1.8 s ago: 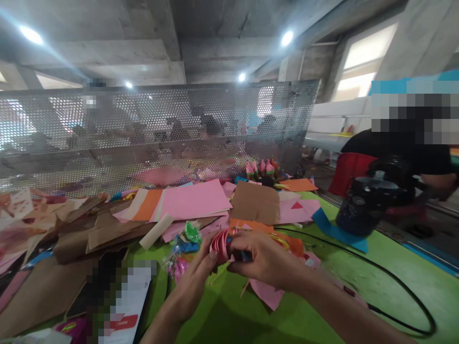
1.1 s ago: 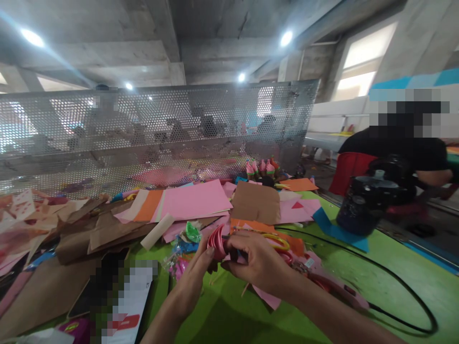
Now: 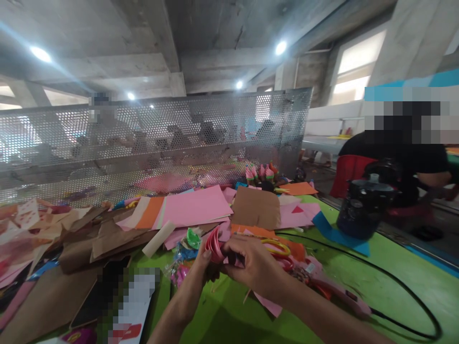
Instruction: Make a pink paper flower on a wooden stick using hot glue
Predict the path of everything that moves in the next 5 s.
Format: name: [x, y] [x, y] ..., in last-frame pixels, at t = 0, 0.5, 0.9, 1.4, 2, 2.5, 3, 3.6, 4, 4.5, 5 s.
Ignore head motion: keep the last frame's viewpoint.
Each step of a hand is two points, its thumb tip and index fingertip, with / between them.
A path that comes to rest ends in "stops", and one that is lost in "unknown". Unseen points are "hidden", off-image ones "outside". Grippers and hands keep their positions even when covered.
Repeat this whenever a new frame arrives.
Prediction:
thin pink paper strip: hidden hidden hidden hidden hidden hidden [237, 241] [233, 260] [234, 259] hidden hidden
left hand: [208, 246]/[219, 239] [212, 249]/[219, 236] [211, 250]/[218, 238] [211, 249]/[219, 235] [211, 250]/[220, 235] [211, 248]/[216, 234] [212, 248]/[213, 229] [224, 261]/[217, 239] [231, 260]/[223, 244] stops
right hand: [222, 269]/[223, 264] [219, 269]/[226, 265] [221, 267]/[224, 264] [223, 268]/[225, 265] [223, 269]/[226, 265] [228, 273]/[219, 259] [235, 249]/[239, 261] [232, 260]/[226, 257] [233, 258]/[223, 250] [232, 259]/[221, 255] [234, 258]/[224, 256]

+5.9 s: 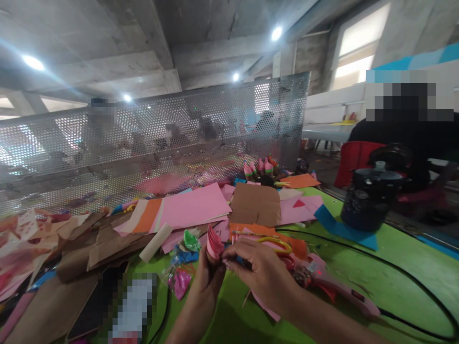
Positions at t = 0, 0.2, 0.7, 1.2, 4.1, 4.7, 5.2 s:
pink hot glue gun: [328, 279] [328, 279] [328, 279] [328, 279] hidden [283, 255] [264, 259]
left hand: [225, 260]/[219, 245] [223, 259]/[219, 249] [217, 253]/[219, 247] [216, 253]/[216, 246] [207, 253]/[210, 240] stops

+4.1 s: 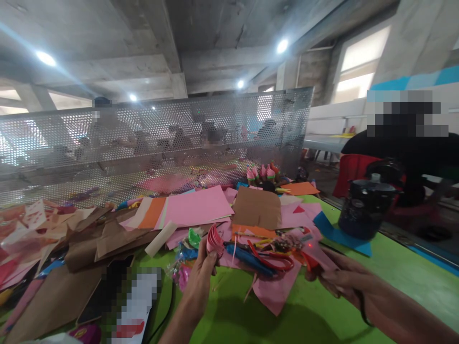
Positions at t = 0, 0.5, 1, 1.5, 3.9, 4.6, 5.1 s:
pink paper flower: [214, 242] [214, 242] [215, 241] [217, 242] [220, 234] [208, 234] [211, 237]
pink hot glue gun: hidden [285, 253] [269, 256] [260, 256] [295, 276] stops
thin pink paper strip: hidden hidden hidden hidden hidden [211, 256] [220, 252]

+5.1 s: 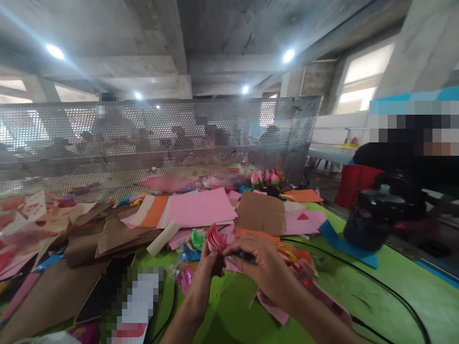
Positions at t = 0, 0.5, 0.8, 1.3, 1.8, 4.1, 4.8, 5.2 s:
pink paper flower: [217, 240] [217, 242] [218, 242] [221, 243] [223, 244] [223, 246] stops
thin pink paper strip: [228, 256] hidden hidden hidden hidden [238, 256] [239, 260] [239, 262]
left hand: [216, 248]/[218, 240] [215, 250]/[213, 237] [217, 250]/[218, 240] [217, 248]/[223, 244] [219, 249]/[224, 246] [222, 254]/[226, 241] [222, 254]/[229, 252] [222, 253]/[230, 254]
right hand: [230, 257]/[221, 255] [231, 260]/[221, 253] [231, 261]/[221, 256] [232, 262]/[225, 262] [231, 262]/[228, 264] [240, 254]/[233, 252] [240, 260]/[236, 264] [240, 255]/[236, 256]

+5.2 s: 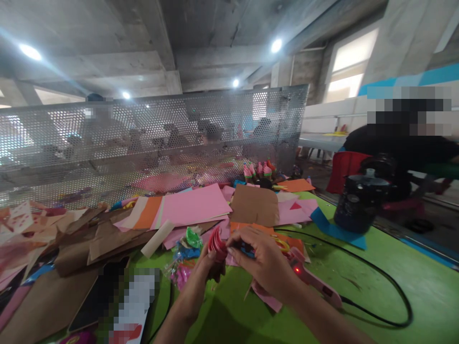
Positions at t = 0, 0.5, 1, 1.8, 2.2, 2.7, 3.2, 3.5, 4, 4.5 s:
thin pink paper strip: [231, 255] [232, 253] [231, 252] [229, 249] [226, 259] [228, 256] [230, 252] [232, 250] [234, 250] [238, 241]
left hand: [214, 248]/[224, 248] [210, 246]/[222, 258] [208, 244]/[223, 256] [212, 247]/[220, 234] [207, 243]/[219, 260] [205, 243]/[216, 259] [221, 260]/[221, 251] [221, 267]/[222, 247] unknown
right hand: [232, 248]/[228, 250] [235, 241]/[231, 243] [232, 243]/[229, 246] [232, 249]/[226, 250] [227, 257]/[221, 257] [225, 261]/[217, 260] [227, 258]/[221, 258] [238, 242]/[233, 241] [242, 245]/[232, 242] [242, 239]/[235, 227]

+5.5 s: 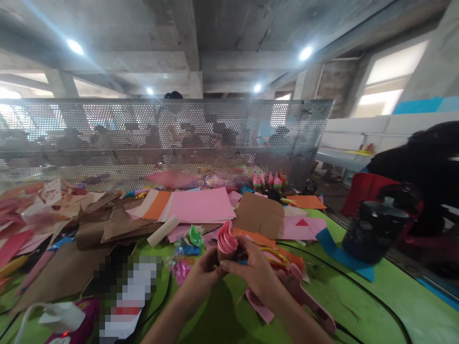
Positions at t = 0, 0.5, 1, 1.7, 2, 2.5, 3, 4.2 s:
pink paper flower: [227, 242] [213, 233] [208, 255] [223, 250] [211, 249] stops
pink hot glue gun: [299, 290] [299, 290] [299, 290] [299, 290] [299, 290] hidden hidden [316, 288]
thin pink paper strip: [234, 250] [232, 252] [236, 253] [239, 249] [231, 266] [238, 251] [227, 248] hidden
left hand: [233, 265]/[234, 248] [220, 251]/[217, 244] [216, 269]/[209, 253] [236, 254]/[238, 241] [248, 257]/[255, 252] [244, 259]/[233, 263] [242, 261]/[230, 267] [214, 258]/[212, 255]
right hand: [223, 261]/[224, 244] [236, 243]/[236, 242] [239, 247]/[241, 248] [245, 252]/[239, 261] [243, 258]/[240, 259] [238, 265]/[248, 266] [233, 264]/[246, 267] [323, 305]/[317, 303]

